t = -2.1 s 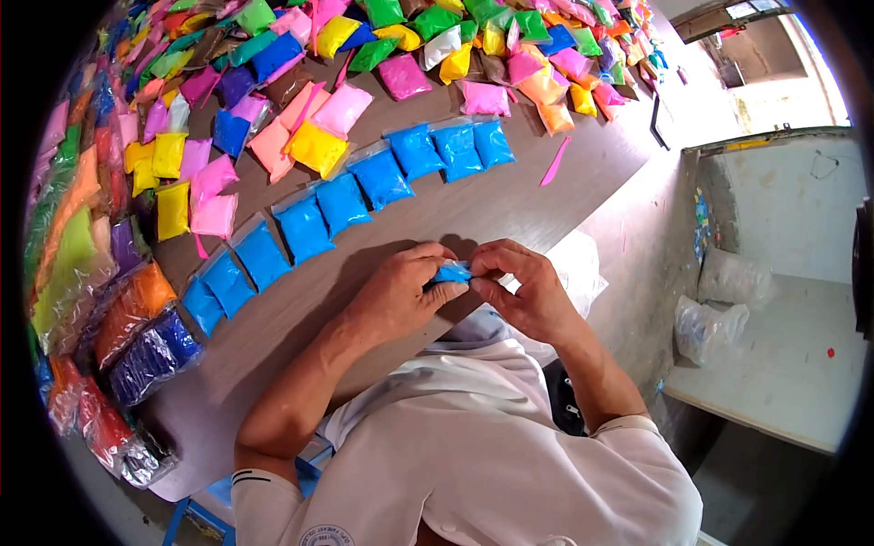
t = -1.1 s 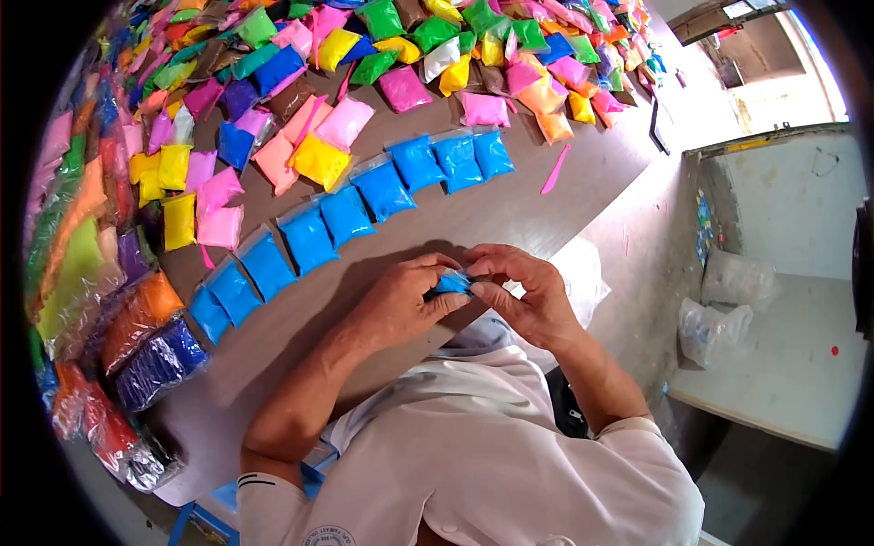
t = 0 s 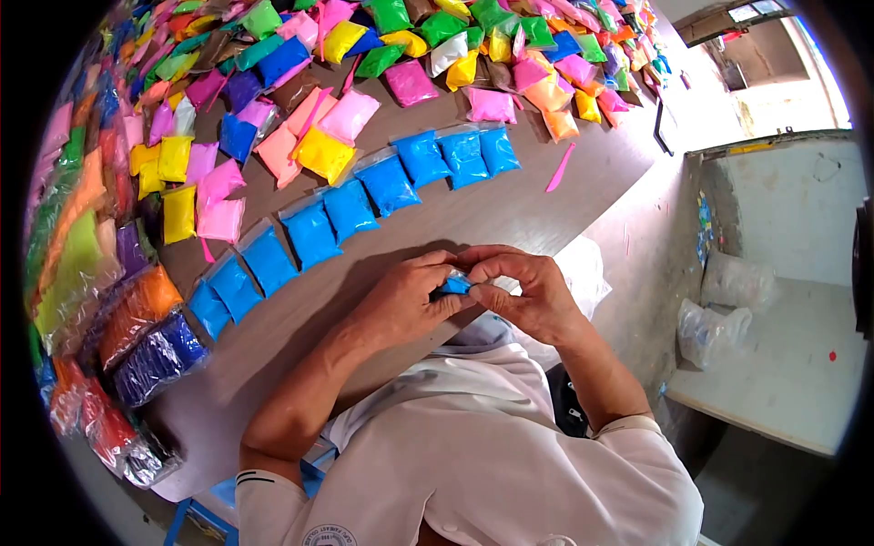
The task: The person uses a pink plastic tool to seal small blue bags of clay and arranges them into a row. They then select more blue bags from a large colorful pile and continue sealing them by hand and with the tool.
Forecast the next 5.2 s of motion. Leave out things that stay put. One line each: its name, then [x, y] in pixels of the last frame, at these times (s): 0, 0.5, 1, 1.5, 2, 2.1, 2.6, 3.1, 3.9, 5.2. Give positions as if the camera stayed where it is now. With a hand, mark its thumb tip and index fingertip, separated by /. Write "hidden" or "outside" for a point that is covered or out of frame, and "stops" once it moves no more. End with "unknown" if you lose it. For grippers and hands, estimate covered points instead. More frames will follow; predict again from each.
small blue clay bag: [455, 284] [459, 274] [451, 281] [451, 281] [449, 284] [451, 285] [461, 282] [461, 281] [463, 283] [475, 281]
left hand: [477, 302]/[466, 285] [467, 291]/[460, 278] [467, 297]/[454, 280] [467, 297]/[452, 285] [450, 298]/[459, 274] [456, 298]/[458, 276] [471, 300]/[468, 277] [465, 299]/[468, 274] [467, 299]/[466, 277] [474, 299]/[453, 284]
right hand: [473, 296]/[467, 282] [477, 283]/[474, 267] [462, 296]/[459, 275] [459, 294]/[459, 274] [450, 295]/[450, 278] [455, 295]/[453, 277] [478, 298]/[485, 280] [479, 299]/[488, 278] [481, 292]/[480, 272] [485, 262]/[482, 258]

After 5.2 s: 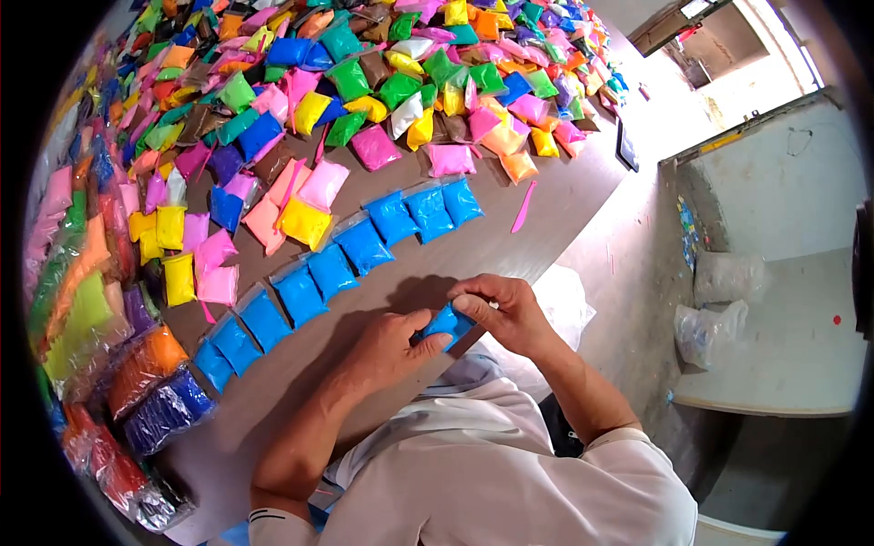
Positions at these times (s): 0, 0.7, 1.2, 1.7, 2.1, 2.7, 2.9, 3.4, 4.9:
small blue clay bag: [448, 325] [445, 309] [444, 307] [443, 307] [502, 239] [496, 195] [491, 196] [488, 192] [467, 204]
left hand: [449, 341]/[430, 329] [438, 319]/[434, 326] [448, 332]/[434, 325] [444, 331]/[430, 325] [441, 330]/[428, 335] [440, 326]/[427, 331] [441, 327]/[428, 331] [440, 326]/[427, 331] [434, 332]/[439, 321]
right hand: [453, 307]/[452, 303] [468, 315]/[448, 320] [471, 292]/[461, 279] [466, 301]/[457, 294] [510, 243]/[499, 243] [506, 195]/[508, 190] [508, 199]/[514, 190] [479, 210]/[488, 199] [335, 274]/[338, 256]

